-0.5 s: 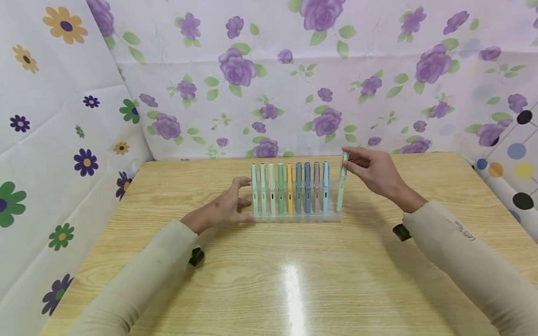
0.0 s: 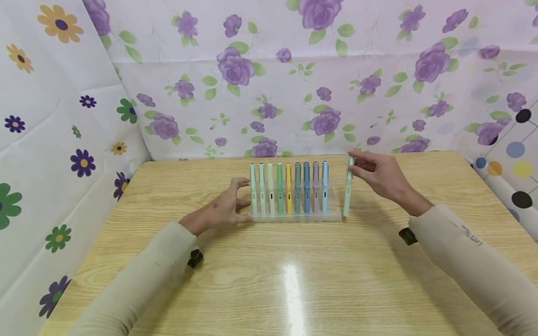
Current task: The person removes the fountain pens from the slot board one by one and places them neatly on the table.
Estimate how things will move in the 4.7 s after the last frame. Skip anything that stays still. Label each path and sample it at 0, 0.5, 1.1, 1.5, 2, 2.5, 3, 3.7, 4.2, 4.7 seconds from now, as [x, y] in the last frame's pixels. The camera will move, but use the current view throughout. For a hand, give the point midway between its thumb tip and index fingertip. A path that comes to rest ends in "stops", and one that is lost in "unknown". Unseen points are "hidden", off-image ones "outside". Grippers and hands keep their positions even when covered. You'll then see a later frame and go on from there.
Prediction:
pale green fountain pen: [349, 187] [349, 196] [352, 202] [352, 203] [351, 205] [353, 206] [348, 205] stops
right hand: [343, 162] [343, 172] [346, 180] [344, 182] [345, 184] [346, 184] [348, 183] [343, 182] [333, 167] [325, 164]

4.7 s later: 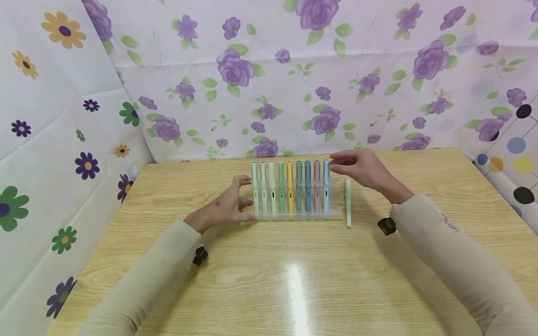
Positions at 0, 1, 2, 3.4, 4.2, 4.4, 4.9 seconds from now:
light blue fountain pen: [326, 187] [329, 183] [347, 184] [357, 198] [357, 203] [357, 202] [360, 207]
right hand: [326, 163] [325, 159] [343, 158] [351, 171] [352, 180] stops

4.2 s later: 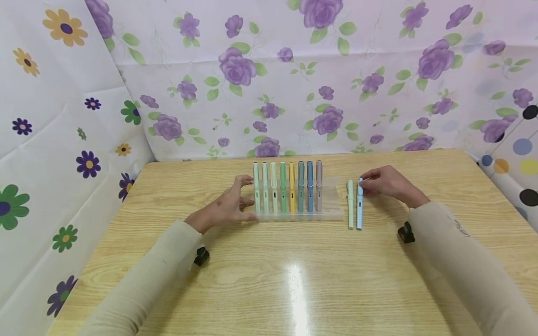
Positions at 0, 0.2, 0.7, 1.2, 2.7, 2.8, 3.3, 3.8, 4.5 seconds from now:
right hand: [354, 180] [353, 181] [353, 183] [351, 187] [339, 159] [337, 158] [322, 163] [314, 167] [320, 158]

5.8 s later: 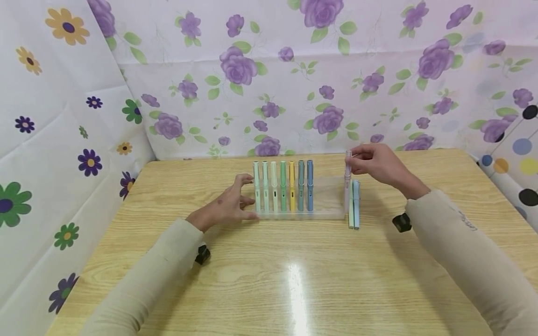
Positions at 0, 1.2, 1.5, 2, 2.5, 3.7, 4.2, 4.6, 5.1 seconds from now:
mauve fountain pen: [347, 183] [364, 194] [365, 197] [365, 200] [365, 202] stops
right hand: [342, 159] [357, 171] [358, 174] [358, 175] [357, 179] [358, 183] [357, 176] [351, 167] [336, 161]

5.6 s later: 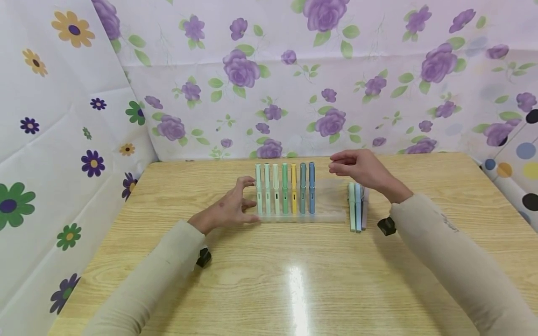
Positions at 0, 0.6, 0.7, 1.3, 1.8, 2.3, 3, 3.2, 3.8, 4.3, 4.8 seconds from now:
dark blue fountain pen: [312, 189] [312, 189] [312, 189] [312, 189] [314, 186] [325, 182] [345, 184] [351, 185] [363, 190] [372, 196] [374, 201]
right hand: [326, 163] [314, 167] [313, 167] [307, 168] [310, 165] [323, 158] [342, 159] [348, 160] [359, 164] [369, 170] [369, 176]

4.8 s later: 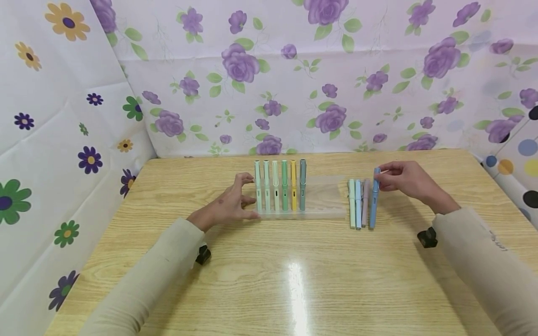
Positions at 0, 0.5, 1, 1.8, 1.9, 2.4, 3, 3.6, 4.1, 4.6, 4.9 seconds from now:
right hand: [370, 173] [368, 176] [366, 180] [366, 183] [367, 183] [366, 171] [345, 161] [327, 160] [314, 161] [300, 164] [298, 164]

